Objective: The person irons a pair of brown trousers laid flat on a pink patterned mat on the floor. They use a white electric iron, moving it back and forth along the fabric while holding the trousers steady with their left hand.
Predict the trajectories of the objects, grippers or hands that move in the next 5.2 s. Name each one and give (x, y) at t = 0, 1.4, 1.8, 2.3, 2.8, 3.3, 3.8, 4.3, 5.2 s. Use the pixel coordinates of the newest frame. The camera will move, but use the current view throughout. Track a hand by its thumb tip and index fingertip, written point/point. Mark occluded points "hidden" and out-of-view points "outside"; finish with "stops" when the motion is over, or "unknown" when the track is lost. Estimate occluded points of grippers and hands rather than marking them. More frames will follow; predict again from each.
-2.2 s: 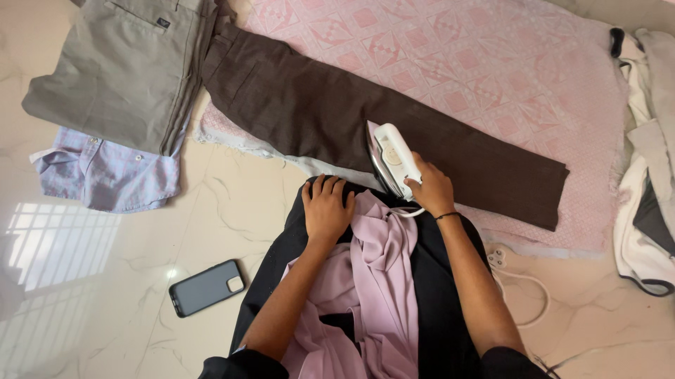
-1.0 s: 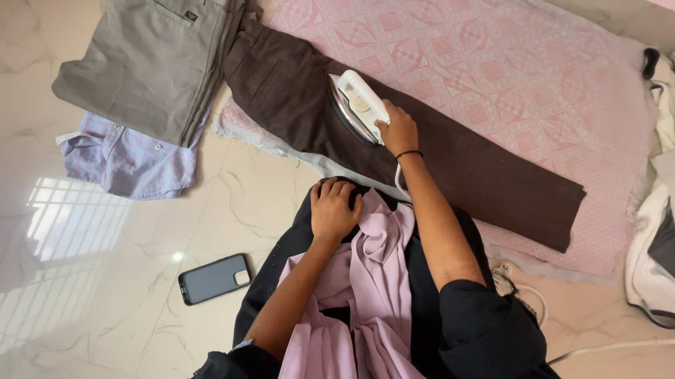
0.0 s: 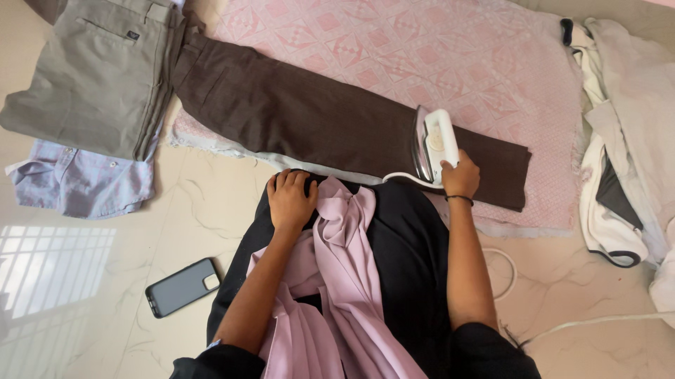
white electric iron: (436, 145) (463, 170) (397, 164) (335, 144) (312, 122) (322, 142) (390, 133) (434, 149) (500, 183)
right hand: (442, 162)/(454, 155) (480, 189)/(487, 179) (426, 171)/(426, 155) (358, 150)/(360, 137) (331, 130)/(339, 116) (346, 149)/(351, 131) (400, 150)/(412, 139) (448, 163)/(460, 158) (496, 196)/(511, 204)

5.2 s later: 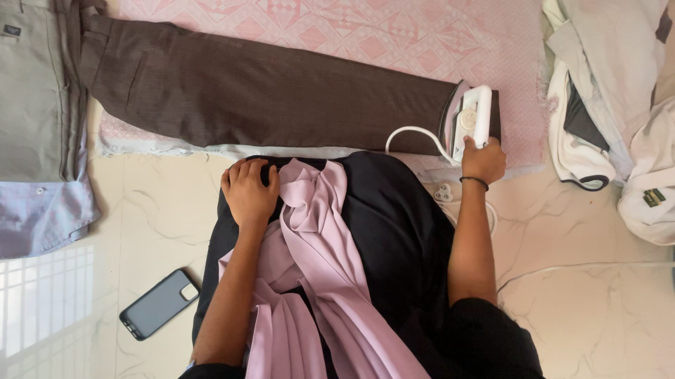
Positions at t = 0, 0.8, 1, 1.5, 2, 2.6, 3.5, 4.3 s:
white electric iron: (468, 123) (442, 122) (428, 116) (373, 103) (340, 91) (298, 93) (259, 116) (252, 116)
right hand: (466, 139)/(482, 145) (447, 145)/(464, 134) (428, 137)/(446, 131) (367, 124)/(385, 120) (341, 112)/(360, 100) (310, 110)/(321, 78) (287, 140)/(281, 103) (278, 143)/(274, 103)

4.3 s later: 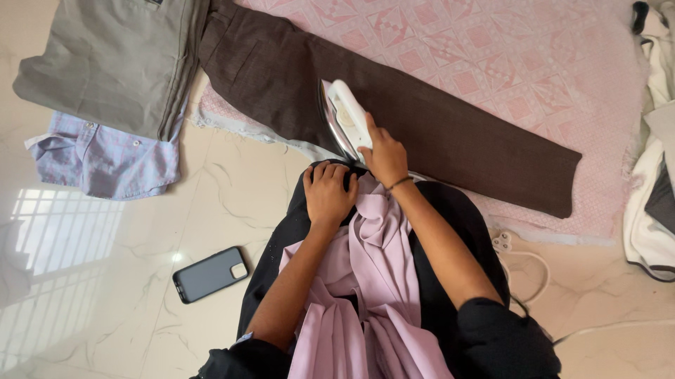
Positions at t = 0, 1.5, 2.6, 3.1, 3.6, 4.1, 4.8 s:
white electric iron: (345, 120) (418, 103) (504, 164) (534, 161) (553, 163) (520, 185) (492, 164)
right hand: (360, 150)/(370, 114) (426, 132)/(448, 97) (499, 192)/(533, 172) (528, 186)/(565, 170) (543, 185)/(584, 174) (507, 208)/(546, 196) (500, 192)/(523, 163)

